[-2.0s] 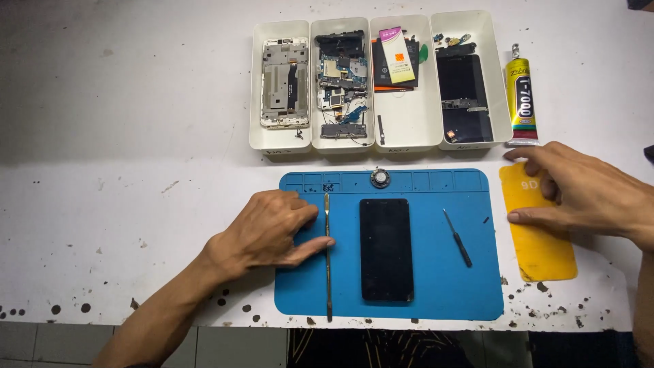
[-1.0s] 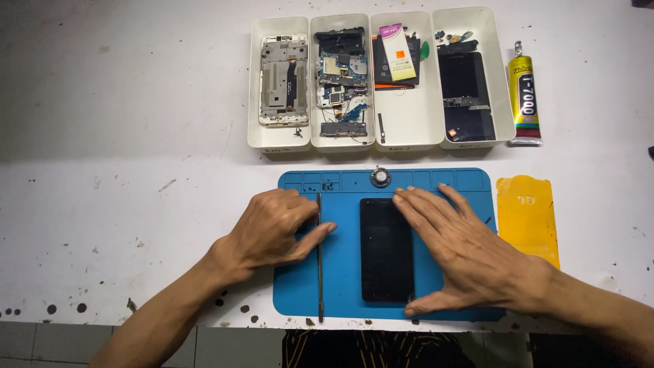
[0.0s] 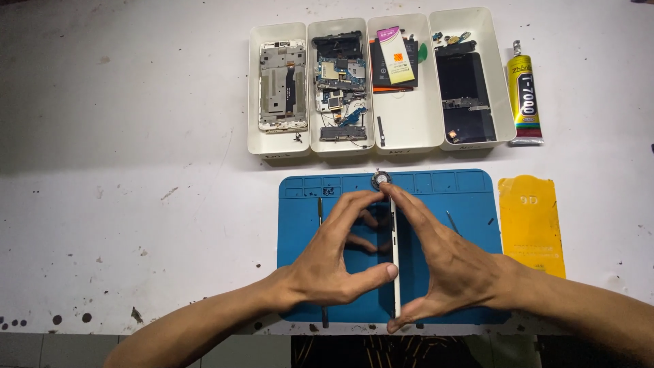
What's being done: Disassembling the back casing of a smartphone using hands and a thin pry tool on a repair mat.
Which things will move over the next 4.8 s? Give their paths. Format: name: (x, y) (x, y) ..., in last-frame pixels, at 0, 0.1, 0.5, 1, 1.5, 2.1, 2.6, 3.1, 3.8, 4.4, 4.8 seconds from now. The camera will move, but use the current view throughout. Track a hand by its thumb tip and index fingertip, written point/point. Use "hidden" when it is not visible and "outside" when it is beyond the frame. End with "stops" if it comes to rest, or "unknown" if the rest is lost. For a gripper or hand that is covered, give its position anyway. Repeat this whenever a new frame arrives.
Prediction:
white smartphone with black screen: (394, 256) (392, 255) (388, 256) (382, 256) (386, 256) (395, 251) (389, 250) (386, 248) (384, 257) (385, 239) (386, 240)
left hand: (392, 270)/(388, 196) (392, 269)/(387, 196) (387, 235)/(385, 196) (379, 185)/(383, 194) (368, 231)/(372, 195) (396, 285)/(393, 193) (388, 268)/(388, 183) (383, 264)/(385, 185) (372, 268)/(400, 215) (356, 250)/(377, 227) (359, 250)/(378, 229)
right hand: (393, 331)/(394, 193) (386, 328)/(396, 188) (386, 327)/(405, 185) (384, 328)/(388, 192) (390, 329)/(388, 193) (391, 328)/(399, 187) (393, 323)/(396, 188) (391, 311)/(398, 186) (397, 271)/(405, 192) (420, 257)/(424, 228) (418, 256)/(425, 232)

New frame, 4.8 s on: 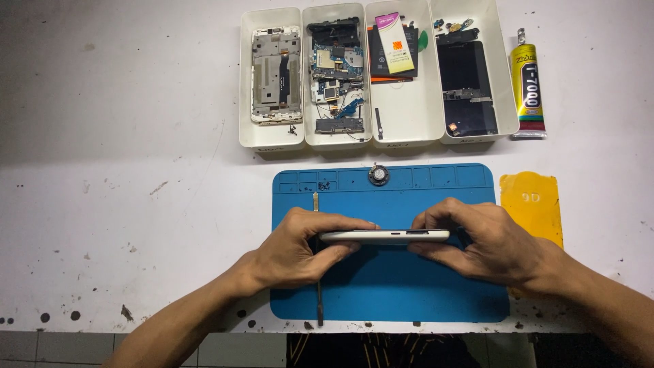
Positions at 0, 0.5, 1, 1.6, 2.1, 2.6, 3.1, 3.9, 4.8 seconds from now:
white smartphone with black screen: (384, 237) (390, 229) (391, 229) (399, 225) (396, 219) (401, 227) (406, 239) (391, 211) (397, 214)
left hand: (356, 247)/(376, 226) (343, 236)/(356, 211) (339, 223)/(350, 204) (309, 185)/(315, 219) (359, 245)/(353, 189) (362, 247)/(356, 198) (370, 271)/(370, 205) (358, 248)/(349, 180) (343, 251)/(353, 184)
right hand: (417, 253)/(425, 230) (425, 251)/(434, 221) (428, 233)/(417, 201) (442, 221)/(424, 192) (424, 253)/(417, 185) (436, 215)/(421, 197) (427, 220)/(424, 214) (429, 253)/(422, 180) (430, 254)/(426, 181)

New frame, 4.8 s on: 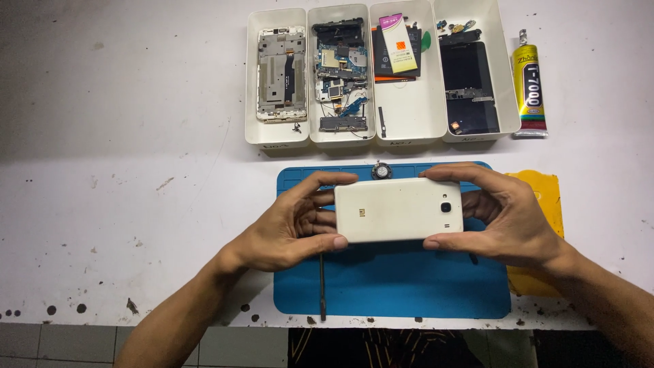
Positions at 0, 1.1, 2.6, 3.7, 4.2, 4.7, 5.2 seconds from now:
white smartphone with black screen: (399, 211) (404, 227) (397, 221) (398, 230) stops
left hand: (346, 246)/(356, 180) (325, 189)/(343, 198) (367, 257)/(372, 225) (353, 235)/(367, 222) (352, 235)/(367, 222) (348, 239)/(363, 223) (344, 231)/(358, 221)
right hand: (431, 250)/(428, 178) (444, 259)/(428, 186) (428, 261)/(423, 187) (467, 230)/(418, 212) (452, 224)/(418, 215) (429, 242)/(416, 213) (431, 229)/(419, 213)

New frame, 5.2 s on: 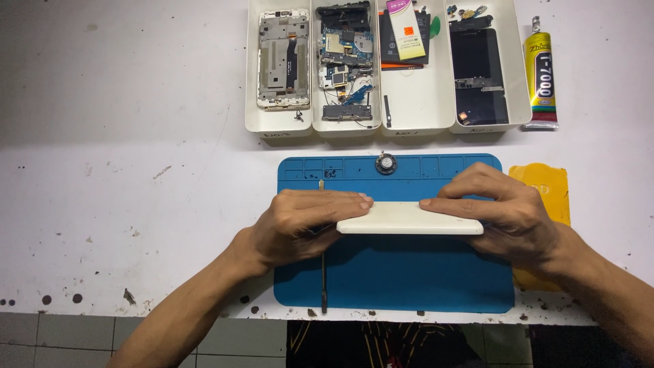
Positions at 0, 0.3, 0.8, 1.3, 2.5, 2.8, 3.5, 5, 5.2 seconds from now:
white smartphone with black screen: (407, 219) (402, 215) (400, 213) (401, 214) (399, 223) (400, 225) (402, 234) (419, 244) (421, 246)
left hand: (348, 221)/(364, 211) (339, 217)/(364, 209) (336, 213)/(363, 206) (337, 215)/(363, 208) (357, 230)/(368, 208) (355, 227)/(368, 207) (364, 235)/(371, 222) (379, 231)/(380, 210) (377, 228)/(382, 211)
right hand: (438, 220)/(426, 203) (437, 214)/(419, 200) (444, 210)/(419, 199) (443, 212)/(421, 199) (438, 216)/(423, 208) (432, 220)/(423, 208) (422, 235)/(418, 211) (422, 246)/(411, 227) (424, 243)/(412, 230)

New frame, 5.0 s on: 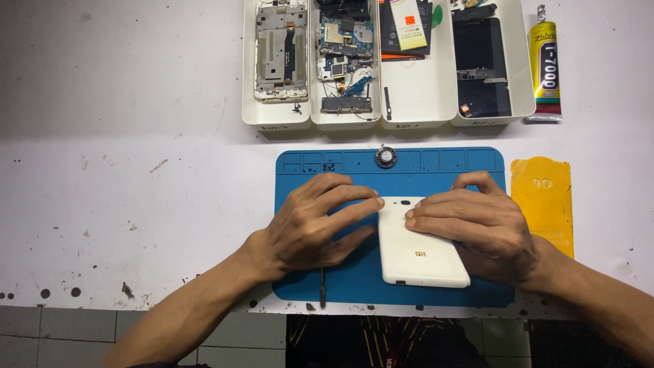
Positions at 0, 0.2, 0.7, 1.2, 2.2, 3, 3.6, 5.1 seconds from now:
white smartphone with black screen: (419, 239) (421, 242) (425, 240) (424, 233) (412, 218) (408, 213) (404, 220) (407, 237)
left hand: (378, 226)/(379, 205) (377, 223)/(381, 205) (374, 217)/(378, 209) (368, 219)/(369, 211) (369, 224)/(366, 214) (357, 215)/(367, 209) (372, 233)/(370, 218) (374, 252)/(375, 235)
right hand: (422, 242)/(411, 222) (424, 239)/(412, 225) (428, 243)/(413, 227) (438, 240)/(424, 220) (435, 222)/(420, 204) (432, 215)/(418, 199) (430, 218)/(417, 208) (417, 232)/(417, 207)

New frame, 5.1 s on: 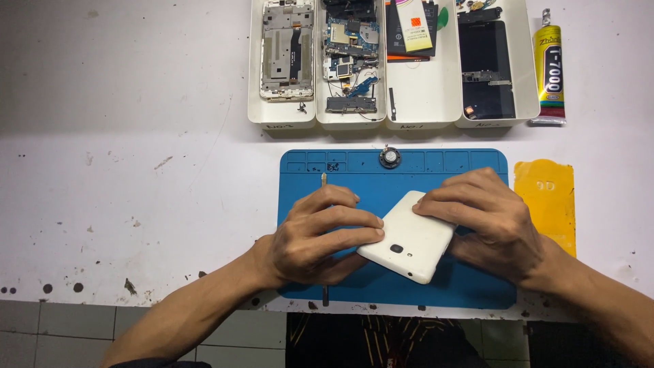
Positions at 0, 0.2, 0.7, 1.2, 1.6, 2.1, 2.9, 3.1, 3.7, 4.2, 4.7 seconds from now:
white smartphone with black screen: (411, 236) (416, 232) (417, 233) (419, 235) (420, 225) (402, 204) (399, 202) (399, 203) (402, 204) (403, 207) (396, 210)
left hand: (377, 250)/(379, 234) (380, 247)/(379, 226) (380, 230)/(382, 218) (379, 231)/(381, 221) (377, 230)/(382, 215) (365, 205)/(378, 193) (364, 207)/(374, 174) (366, 206)/(374, 173) (368, 215)/(374, 174) (399, 251)/(384, 168) (408, 259)/(400, 167)
right hand: (420, 232)/(420, 207) (422, 218)/(417, 207) (413, 232)/(411, 211) (410, 246)/(403, 209) (413, 242)/(406, 202) (429, 219)/(409, 172) (433, 214)/(410, 171) (431, 213)/(409, 170) (436, 219)/(414, 176) (430, 226)/(416, 173) (417, 239)/(409, 179)

